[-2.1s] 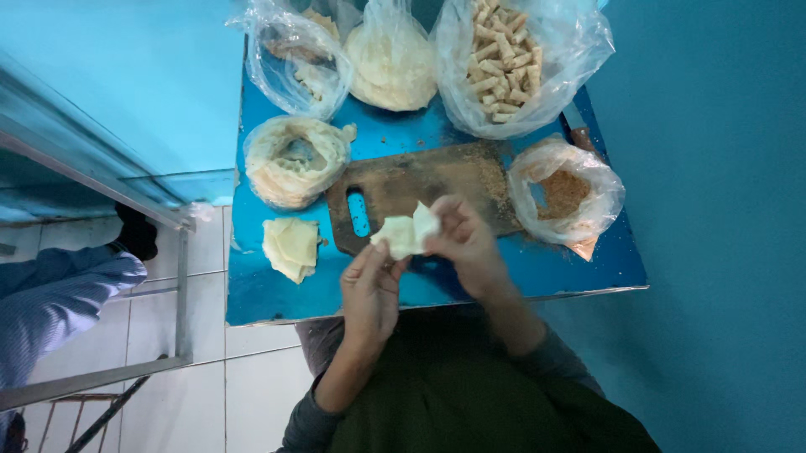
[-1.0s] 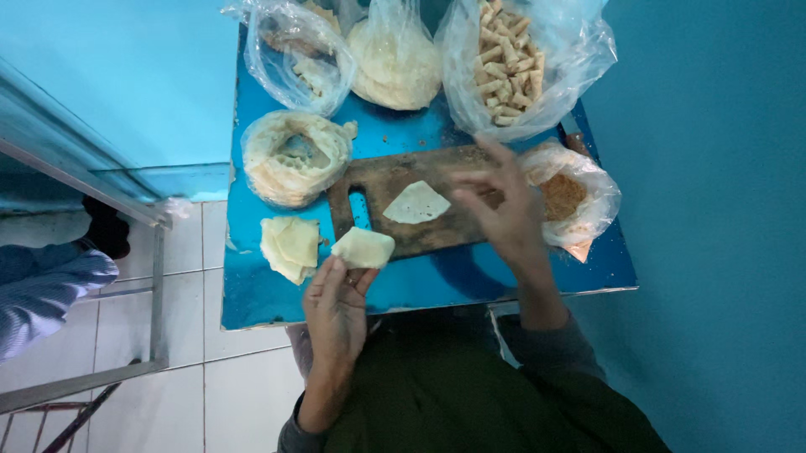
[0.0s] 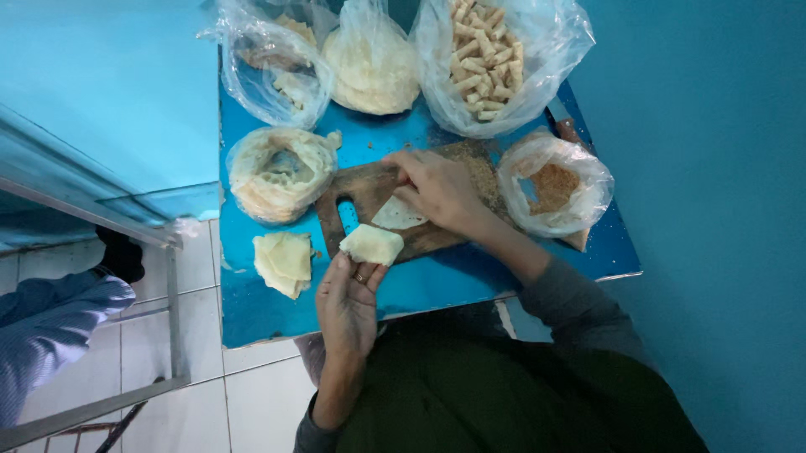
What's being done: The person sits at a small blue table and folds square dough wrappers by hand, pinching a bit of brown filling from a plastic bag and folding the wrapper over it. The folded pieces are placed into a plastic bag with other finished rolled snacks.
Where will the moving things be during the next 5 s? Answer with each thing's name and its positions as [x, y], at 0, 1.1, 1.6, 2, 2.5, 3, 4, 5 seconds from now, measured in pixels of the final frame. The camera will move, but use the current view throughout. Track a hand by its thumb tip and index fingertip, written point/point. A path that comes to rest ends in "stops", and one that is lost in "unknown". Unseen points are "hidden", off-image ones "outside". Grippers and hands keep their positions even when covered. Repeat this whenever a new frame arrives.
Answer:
pale thin dough wrapper: hidden [400, 238] [402, 243] [420, 243] [434, 243] [404, 230] hidden hidden
pale thin dough wrapper: [371, 244] [408, 252] [409, 263] [412, 262] [400, 256] [349, 254] [420, 227] [416, 227]
left hand: [338, 259]/[358, 242] [387, 265]/[375, 230] [397, 257]/[400, 243] [399, 260]/[400, 237] [386, 262]/[395, 256] [326, 271]/[333, 268] [402, 249]/[392, 253] [412, 248]/[404, 224]
right hand: [398, 191]/[391, 159] [412, 241]/[414, 218] [427, 243]/[427, 224] [432, 239]/[435, 209] [450, 239]/[449, 212] [399, 238]/[402, 203] [431, 236]/[428, 214] [394, 180]/[346, 166]

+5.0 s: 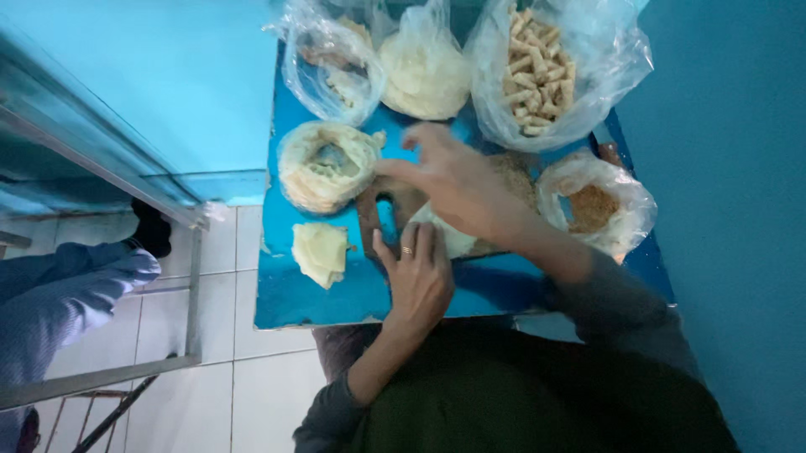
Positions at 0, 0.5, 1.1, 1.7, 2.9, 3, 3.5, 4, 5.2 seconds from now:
left hand: [437, 253]/[432, 229] [448, 248]/[442, 223] [438, 255]/[435, 235] [428, 259]/[430, 237] [405, 255]/[411, 232] [405, 253]/[411, 234] [402, 251]/[394, 238] [406, 256]/[400, 248] [423, 249]/[419, 239]
right hand: [430, 185]/[385, 166] [357, 155]/[362, 150] [415, 171]/[392, 171] [459, 240]/[433, 212] [548, 219]/[561, 180] [543, 224]/[552, 176] [554, 211]/[570, 193] [433, 255]/[427, 237] [441, 237]/[448, 201]

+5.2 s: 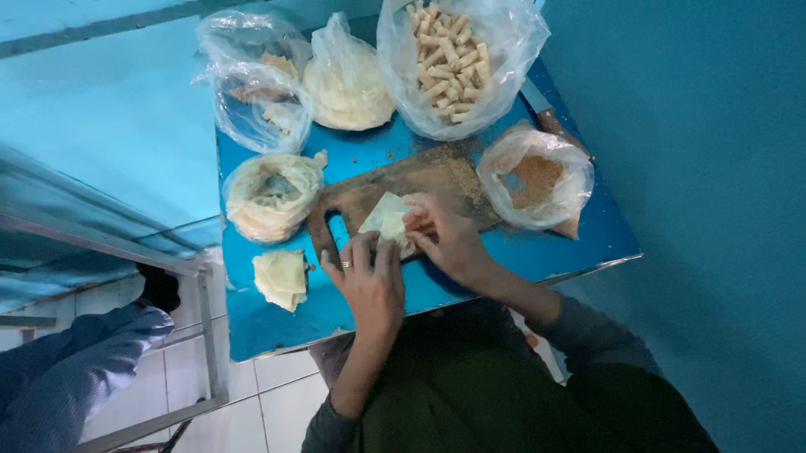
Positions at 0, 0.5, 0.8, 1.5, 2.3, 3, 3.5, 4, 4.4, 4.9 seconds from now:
left hand: [395, 251]/[389, 242] [390, 246]/[385, 243] [398, 258]/[385, 246] [396, 262]/[387, 246] [394, 237]/[389, 229] [390, 242]/[398, 225] [389, 240]/[398, 229] stops
right hand: [411, 235]/[409, 200] [409, 250]/[393, 221] [402, 226]/[392, 203] [406, 238]/[397, 221] [406, 227]/[403, 210] [415, 252]/[397, 245] [428, 265]/[405, 254] [445, 255]/[425, 236] [414, 234]/[417, 209] [415, 230]/[417, 206]

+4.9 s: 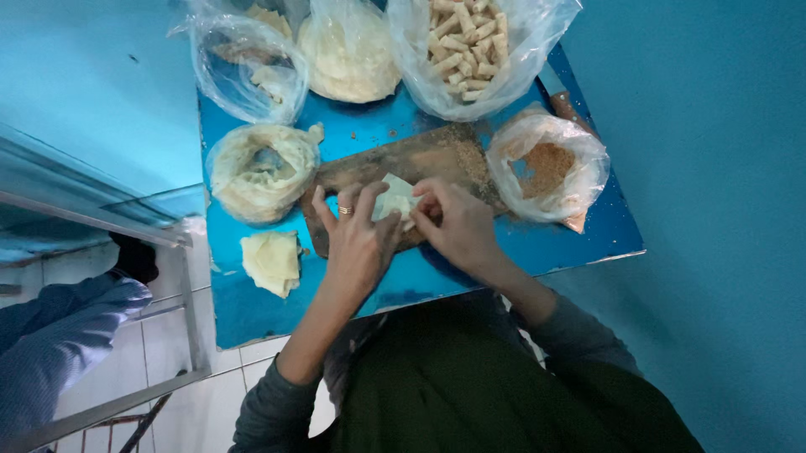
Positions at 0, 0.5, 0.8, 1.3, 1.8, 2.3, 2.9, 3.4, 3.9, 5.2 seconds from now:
pale thin dough wrapper: [399, 208] [400, 207] [401, 208] [406, 213] [405, 216] [407, 219] [403, 220] [401, 225] [398, 228] [401, 222]
left hand: [399, 226]/[394, 218] [396, 229]/[392, 220] [399, 225]/[392, 222] [395, 224]/[389, 219] [399, 234]/[396, 221] [400, 237]/[399, 223] [400, 234]/[397, 219] [393, 226]/[389, 221] [390, 229]/[386, 218] [394, 231]/[379, 184]
right hand: [414, 215]/[417, 190] [423, 215]/[430, 194] [412, 222]/[418, 197] [426, 217]/[426, 194] [422, 221]/[419, 201] [426, 223]/[420, 205] [411, 221]/[410, 206] [405, 221]/[404, 206] [409, 231]/[404, 213] [402, 205]/[402, 192]

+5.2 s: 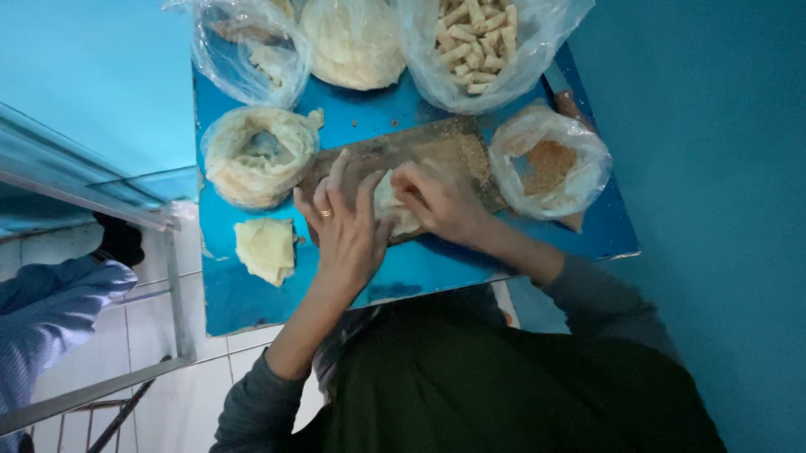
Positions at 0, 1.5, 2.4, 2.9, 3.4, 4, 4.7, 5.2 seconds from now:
pale thin dough wrapper: [398, 214] [429, 222] [440, 251] [437, 271] [435, 265] [428, 258] [471, 135] [507, 33]
left hand: [390, 224]/[377, 175] [424, 250]/[413, 224] [421, 263]/[421, 249] [426, 284]/[425, 266] [428, 282]/[427, 268] [423, 271]/[419, 257] [370, 222]/[355, 212] [359, 226]/[353, 223]
right hand: [400, 197]/[400, 184] [425, 234]/[431, 191] [460, 248]/[450, 207] [445, 264]/[440, 227] [440, 268]/[457, 233] [436, 256]/[447, 225] [533, 42]/[544, 20] [518, 179]/[506, 154]

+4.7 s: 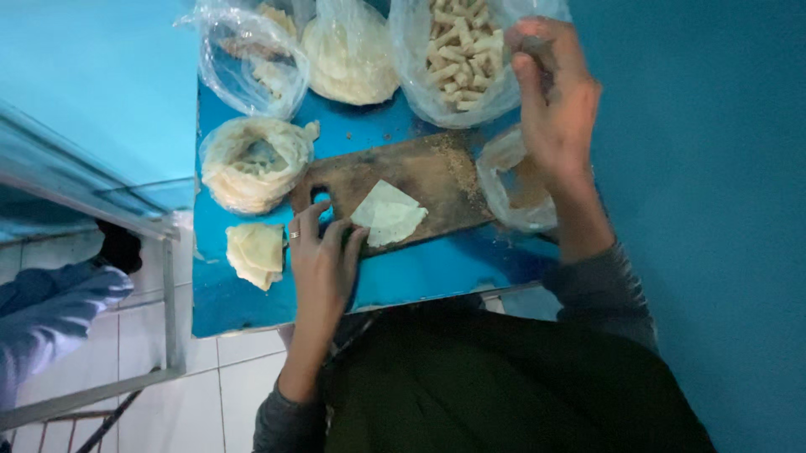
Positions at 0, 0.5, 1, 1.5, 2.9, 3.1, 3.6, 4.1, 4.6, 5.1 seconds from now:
pale thin dough wrapper: [460, 148] [494, 53] stops
left hand: [363, 232]/[348, 221] [352, 236]/[346, 232] [355, 240]/[344, 227] [365, 235]/[352, 223] [386, 225]/[380, 211] [379, 229]/[374, 219] [379, 232]/[378, 224] [375, 219]/[374, 208] [380, 216]/[370, 208] [377, 218]/[371, 217]
right hand: [518, 61]/[528, 41] [509, 194]/[497, 169] [504, 213]/[497, 169] [483, 189]/[502, 158] [405, 224]/[412, 189] [406, 229]/[412, 192] [402, 245]/[401, 216] [397, 218]/[394, 201] [390, 207]/[392, 195] [391, 207]/[396, 196]

